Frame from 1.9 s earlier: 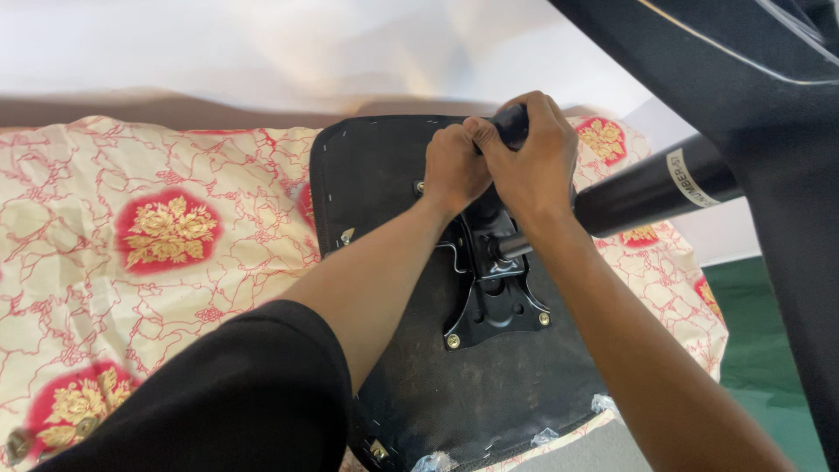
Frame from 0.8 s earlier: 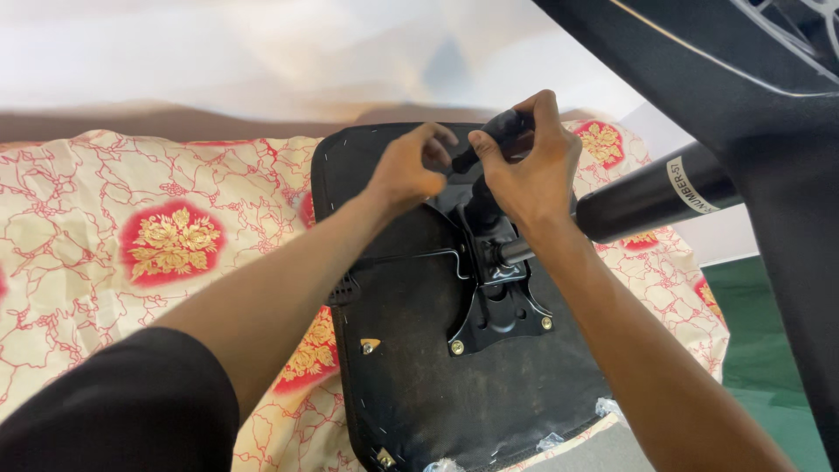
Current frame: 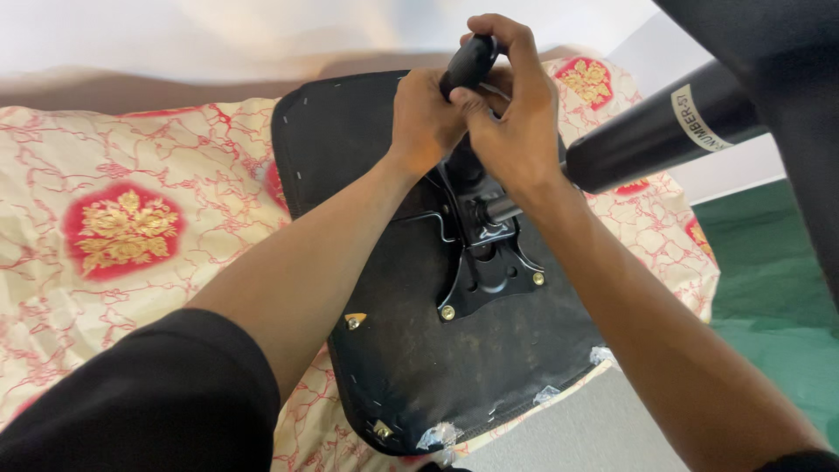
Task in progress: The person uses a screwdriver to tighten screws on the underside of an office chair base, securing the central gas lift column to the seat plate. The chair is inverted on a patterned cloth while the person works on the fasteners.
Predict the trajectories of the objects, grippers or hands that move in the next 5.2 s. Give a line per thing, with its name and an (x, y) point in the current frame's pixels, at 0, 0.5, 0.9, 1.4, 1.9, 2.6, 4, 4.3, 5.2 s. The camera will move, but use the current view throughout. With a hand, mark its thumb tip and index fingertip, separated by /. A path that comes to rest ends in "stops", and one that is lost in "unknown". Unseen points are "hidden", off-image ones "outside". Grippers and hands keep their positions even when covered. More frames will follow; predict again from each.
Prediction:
black-handled screwdriver: (465, 68) (466, 78) (454, 88) (474, 87) (466, 72) (462, 78) (461, 71) (449, 91) (471, 67)
left hand: (481, 101)/(468, 108) (482, 102)/(467, 116) (422, 127)/(434, 106) (475, 139)/(452, 101) (473, 105)/(457, 117) (466, 115)/(455, 135) (483, 105)/(468, 121) (407, 133)/(420, 115) (473, 88)/(461, 99)
right hand: (460, 94)/(478, 28) (452, 89)/(471, 39) (446, 85)/(467, 46) (446, 78)/(483, 74) (429, 80)/(464, 58) (452, 83)/(461, 46) (451, 87)/(467, 39) (448, 81)/(472, 45) (437, 73)/(476, 45)

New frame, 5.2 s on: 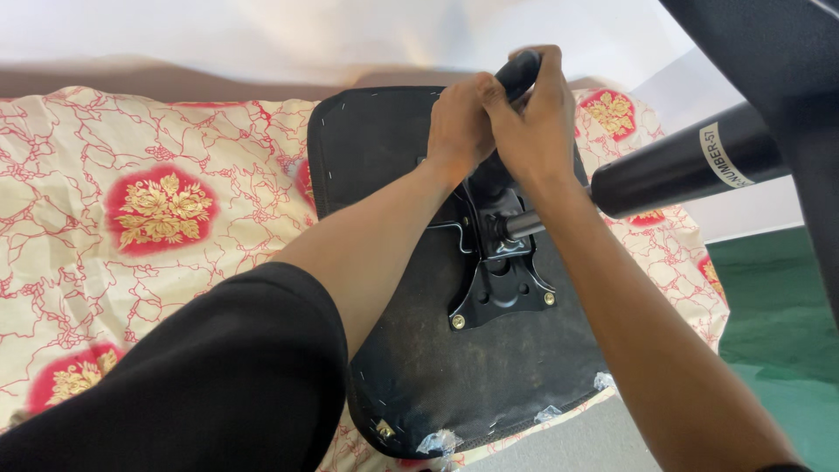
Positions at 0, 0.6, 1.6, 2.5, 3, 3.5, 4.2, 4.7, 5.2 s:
left hand: (510, 100)/(496, 109) (507, 122)/(503, 126) (518, 114)/(497, 104) (522, 98)/(499, 118) (500, 126)/(503, 116) (519, 123)/(495, 110) (511, 113)/(500, 124) (483, 136)/(501, 104) (518, 134)/(499, 107)
right hand: (481, 80)/(520, 58) (500, 80)/(517, 49) (495, 82)/(529, 69) (505, 85)/(528, 30) (490, 68)/(516, 48) (489, 71)/(525, 87) (505, 92)/(526, 32) (489, 77)/(521, 61) (498, 80)/(531, 99)

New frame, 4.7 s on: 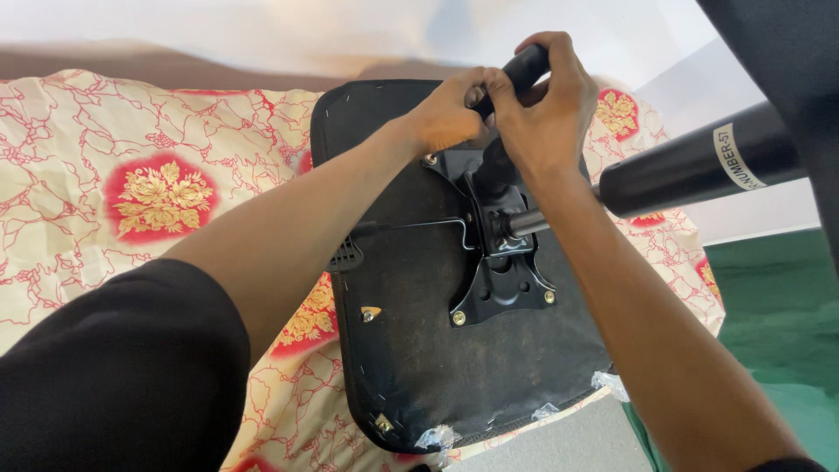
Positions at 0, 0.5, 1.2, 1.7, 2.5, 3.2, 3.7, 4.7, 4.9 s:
black-handled screwdriver: (513, 77) (521, 89) (523, 83) (524, 83) (526, 96) (492, 102) (524, 96) (487, 103) (487, 107)
left hand: (485, 133)/(504, 100) (521, 132)/(501, 103) (500, 130)/(494, 131) (488, 125)/(507, 104) (526, 128)/(509, 108) (468, 128)/(477, 116) (495, 157)/(498, 115) (450, 122)/(466, 107) (437, 123)/(450, 101)
right hand: (492, 73)/(526, 57) (502, 76)/(535, 97) (523, 83)/(543, 40) (509, 80)/(534, 67) (499, 90)/(534, 69) (503, 71)/(533, 70) (507, 84)/(536, 106) (488, 83)/(518, 59) (487, 75)/(524, 74)

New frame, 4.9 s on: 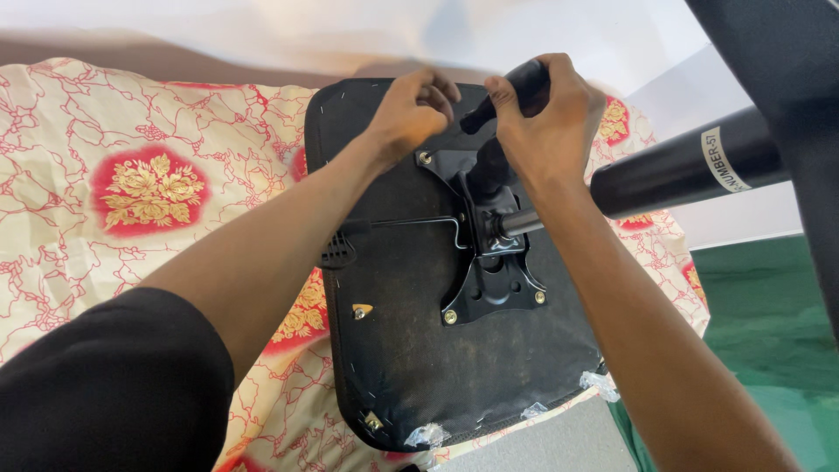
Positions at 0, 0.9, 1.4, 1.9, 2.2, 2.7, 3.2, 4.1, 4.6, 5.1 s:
black-handled screwdriver: (488, 108) (496, 92) (489, 125) (487, 104) (488, 103) (489, 122) (485, 116) (516, 110) (503, 99) (493, 102)
left hand: (437, 123)/(450, 101) (477, 123)/(482, 108) (435, 134)/(444, 90) (477, 127)/(481, 102) (471, 136)/(483, 112) (429, 139)/(442, 104) (470, 139)/(464, 139) (506, 122)/(484, 106) (497, 116)/(488, 103) (466, 139)/(480, 116)
right hand: (488, 76)/(525, 76) (507, 85)/(518, 44) (500, 85)/(531, 98) (496, 85)/(520, 46) (493, 86)/(511, 55) (500, 78)/(525, 78) (491, 88)/(517, 65) (481, 95)/(521, 104) (508, 105)/(521, 52) (489, 100)/(512, 71)

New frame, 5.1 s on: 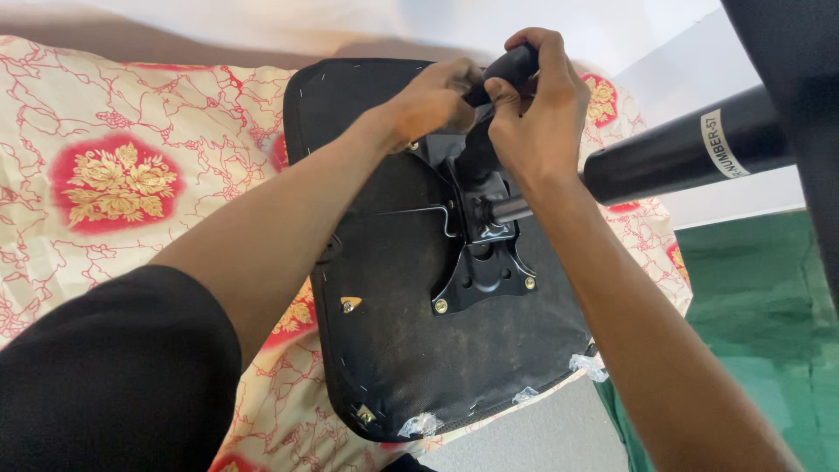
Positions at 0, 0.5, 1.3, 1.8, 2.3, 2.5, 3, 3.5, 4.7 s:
black-handled screwdriver: (493, 79) (474, 93) (460, 75) (469, 85) (474, 98) (477, 95) (475, 78) (478, 94) (471, 86)
left hand: (463, 118)/(478, 94) (409, 139)/(422, 117) (436, 126)/(435, 124) (431, 130)/(432, 132) (436, 135)/(432, 136) (442, 144)/(433, 132) (437, 129)/(432, 133) (426, 133)/(435, 130) (434, 132)/(428, 133)
right hand: (489, 76)/(514, 45) (481, 60)/(525, 51) (480, 72)/outside (475, 71)/(501, 34) (479, 54)/(522, 46) (487, 48)/(529, 44) (489, 58)/(504, 10) (482, 56)/(524, 45) (477, 66)/(504, 33)

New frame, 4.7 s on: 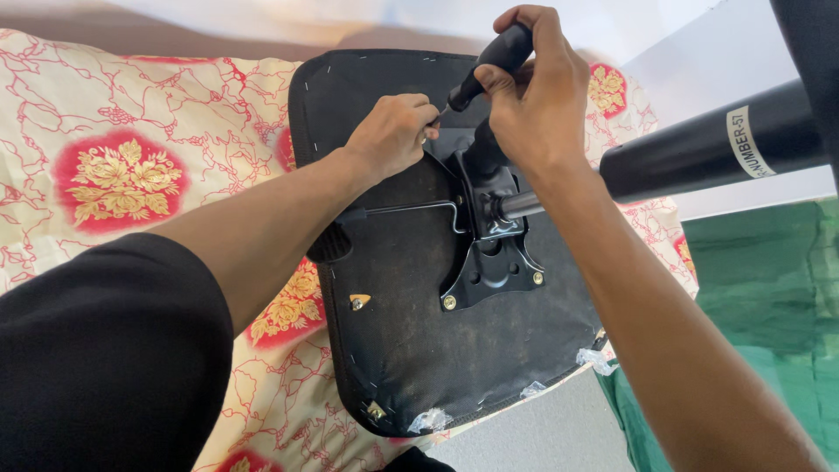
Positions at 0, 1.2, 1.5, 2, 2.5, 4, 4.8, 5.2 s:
black-handled screwdriver: (472, 83) (473, 75) (463, 75) (465, 87) (473, 90) (443, 232) (358, 292) (391, 309)
left hand: (435, 130)/(429, 131) (440, 126)/(428, 126) (432, 125)/(426, 127) (430, 131)/(424, 135) (423, 135)/(429, 132) (354, 220)/(353, 206) (266, 308)/(269, 291) (282, 317)/(305, 297)
right hand: (478, 62)/(505, 27) (480, 55)/(509, 29) (477, 50)/(488, 10) (472, 53)/(502, 25) (484, 52)/(524, 35) (486, 252)/(517, 218) (407, 297)/(440, 249) (433, 320)/(472, 273)

